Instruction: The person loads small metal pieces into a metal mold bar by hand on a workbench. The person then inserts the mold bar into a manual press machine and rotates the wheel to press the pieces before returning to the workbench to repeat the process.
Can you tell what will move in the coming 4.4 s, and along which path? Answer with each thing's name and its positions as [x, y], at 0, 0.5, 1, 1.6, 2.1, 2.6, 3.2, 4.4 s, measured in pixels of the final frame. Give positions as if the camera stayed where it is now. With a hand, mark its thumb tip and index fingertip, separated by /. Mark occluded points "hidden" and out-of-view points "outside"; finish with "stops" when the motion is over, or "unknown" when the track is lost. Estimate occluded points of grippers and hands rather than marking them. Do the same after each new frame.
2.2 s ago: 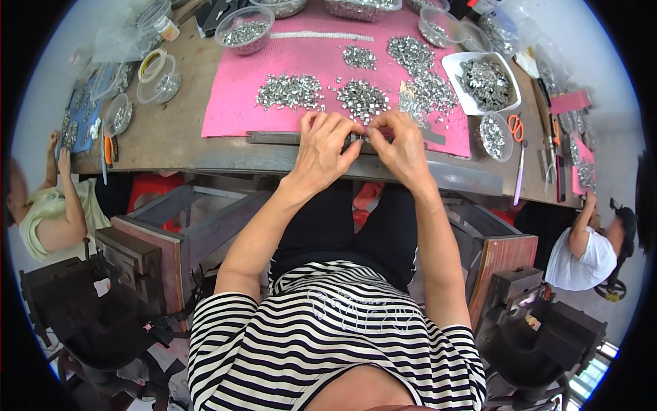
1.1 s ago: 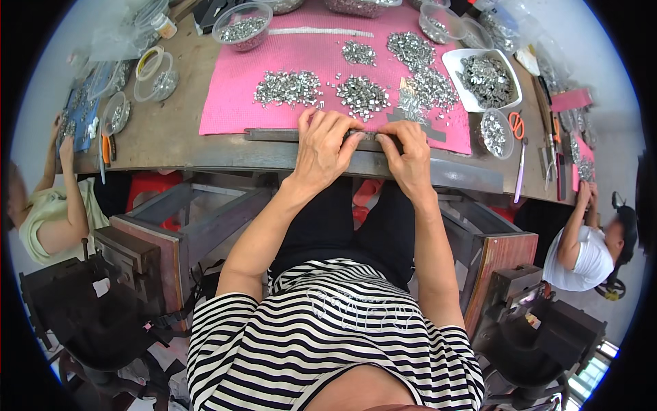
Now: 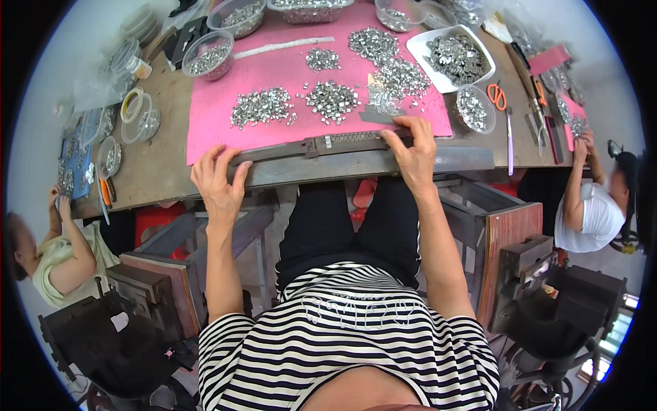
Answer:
dark steel mold bar: [356, 142] [370, 149] [363, 140] [340, 138] stops
flat steel mold cover strip: [269, 153] [352, 145] hidden hidden hidden hidden hidden hidden
left hand: [246, 164]/[234, 149] [372, 154]/[373, 132] [361, 155]/[365, 142] [317, 81]/[319, 76] [304, 60]/[301, 58] [352, 137]/[352, 133] [360, 143]/[360, 139] [303, 54]/[304, 50]
right hand: [382, 131]/[395, 120] [405, 135]/[411, 122] [402, 147]/[396, 147] [365, 59]/[367, 55] [374, 68]/[377, 66] [366, 63]/[369, 61] [377, 110]/[381, 110] [394, 128]/[402, 126]

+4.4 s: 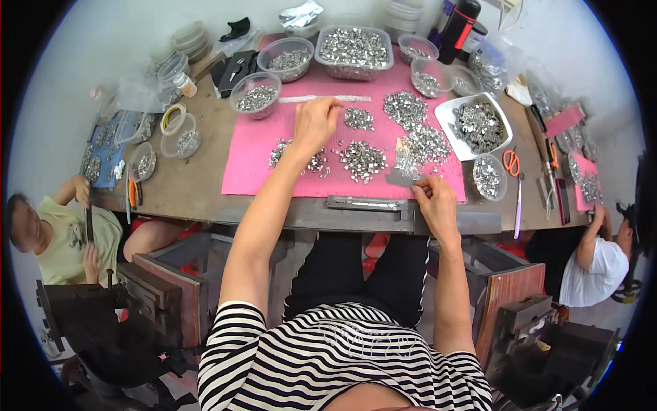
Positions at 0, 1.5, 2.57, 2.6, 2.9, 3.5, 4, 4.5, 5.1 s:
dark steel mold bar: [366, 204] [372, 205] [380, 206] [380, 205] [383, 203] [366, 203] stops
left hand: [340, 109]/[341, 105] [353, 183]/[354, 179] [381, 200]/[381, 197] [380, 200]/[381, 197] [380, 201]/[380, 197] [348, 125]/[346, 120] [342, 119]/[337, 117] [339, 123]/[333, 119] [339, 125]/[334, 121]
right hand: [413, 188]/[420, 187] [396, 201]/[401, 198] [402, 199]/[402, 197] [402, 199]/[402, 197] [401, 198]/[402, 196] [402, 200]/[403, 199] [402, 200]/[404, 199] [419, 193]/[422, 191] [389, 159]/[389, 155]

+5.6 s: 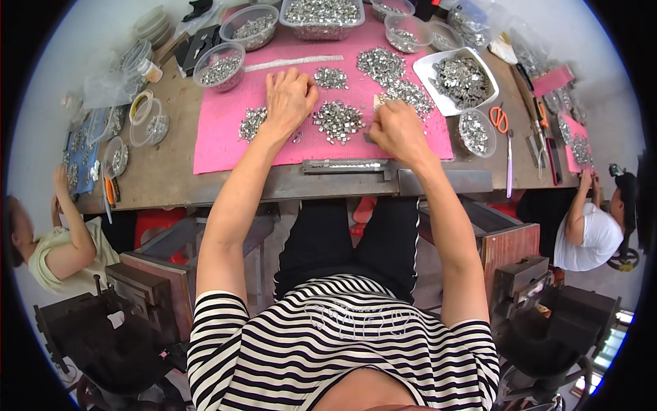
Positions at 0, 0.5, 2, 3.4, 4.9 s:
left hand: [312, 88]/[309, 86] [353, 139]/[354, 136] [360, 169]/[359, 158] [351, 119]/[352, 111] [360, 167]/[361, 161]
right hand: [378, 123]/[381, 121] [390, 146]/[393, 142] [377, 163]/[379, 160] [386, 120]/[385, 115] [374, 161]/[375, 159]

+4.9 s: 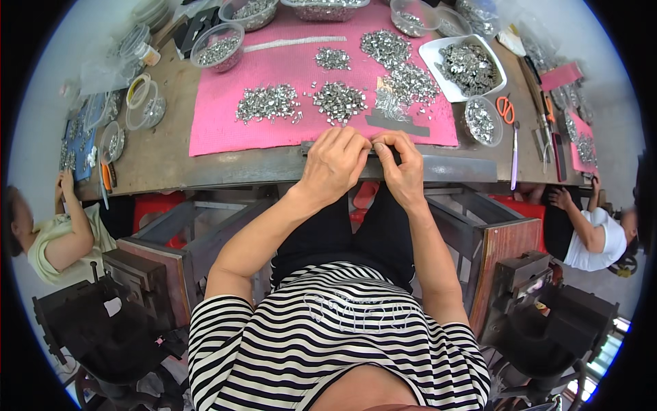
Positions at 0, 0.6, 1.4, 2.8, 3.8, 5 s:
dark steel mold bar: [354, 150] [356, 150] [329, 150] [329, 148] [346, 152] [342, 148]
left hand: [362, 150]/[363, 144] [355, 155]/[358, 137] [271, 118]/[268, 114] [306, 136]/[305, 133] [333, 148]/[330, 141] [276, 119]/[277, 115]
right hand: [376, 145]/[378, 143] [373, 146]/[375, 143] [311, 114]/[308, 109] [351, 148]/[346, 141] [318, 108]/[311, 102] [356, 136]/[356, 131]

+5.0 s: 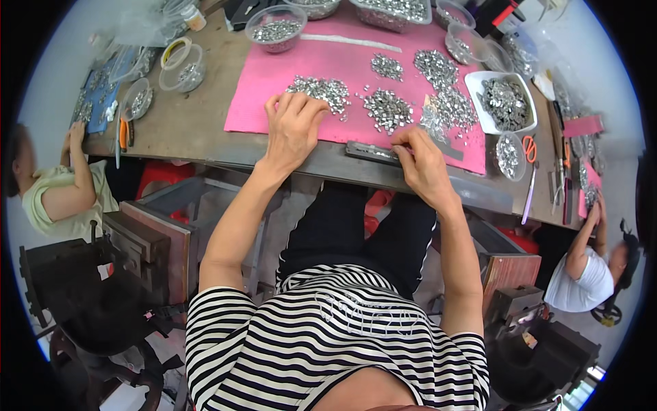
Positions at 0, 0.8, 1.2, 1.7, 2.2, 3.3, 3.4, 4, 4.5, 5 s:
small silver metal piece: hidden [327, 106] [374, 126] hidden hidden hidden hidden hidden hidden hidden
left hand: [322, 112]/[324, 109] [322, 111]/[324, 105] [369, 131]/[363, 116] [300, 113]/[286, 110] [300, 112]/[297, 108] [311, 120]/[308, 116] [310, 122]/[308, 118] [355, 137]/[355, 133] [383, 152]/[384, 148] [388, 156]/[388, 151]
right hand: [396, 146]/[398, 142] [388, 158]/[388, 150] [379, 130]/[381, 126] [395, 151]/[400, 147] [396, 155]/[399, 151] [345, 86]/[348, 83] [348, 85]/[351, 82] [408, 128]/[410, 125] [407, 140]/[408, 135] [410, 152]/[412, 150]

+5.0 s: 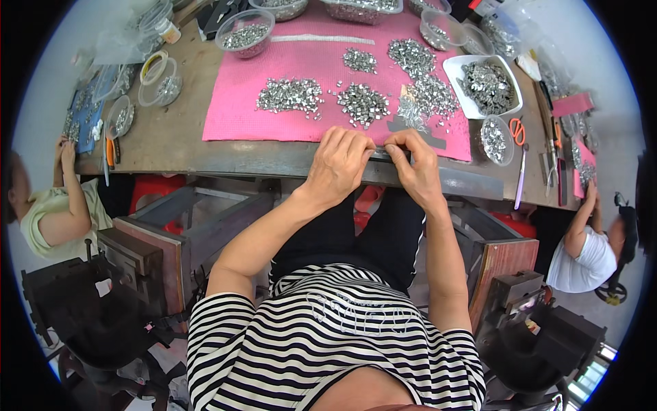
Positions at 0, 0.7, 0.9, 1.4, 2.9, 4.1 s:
dark steel mold bar: [376, 155] [362, 151] [363, 152] [366, 152] [379, 155] [449, 184]
left hand: [367, 151]/[367, 147] [284, 111]/[285, 101] [275, 104]/[276, 91] [293, 109]/[288, 105] [372, 156]/[373, 150] [430, 164]/[443, 150]
right hand: [390, 145]/[392, 143] [381, 153]/[382, 149] [388, 151]/[389, 144] [402, 142]/[401, 139] [400, 146]/[399, 139] [466, 240]/[488, 227]

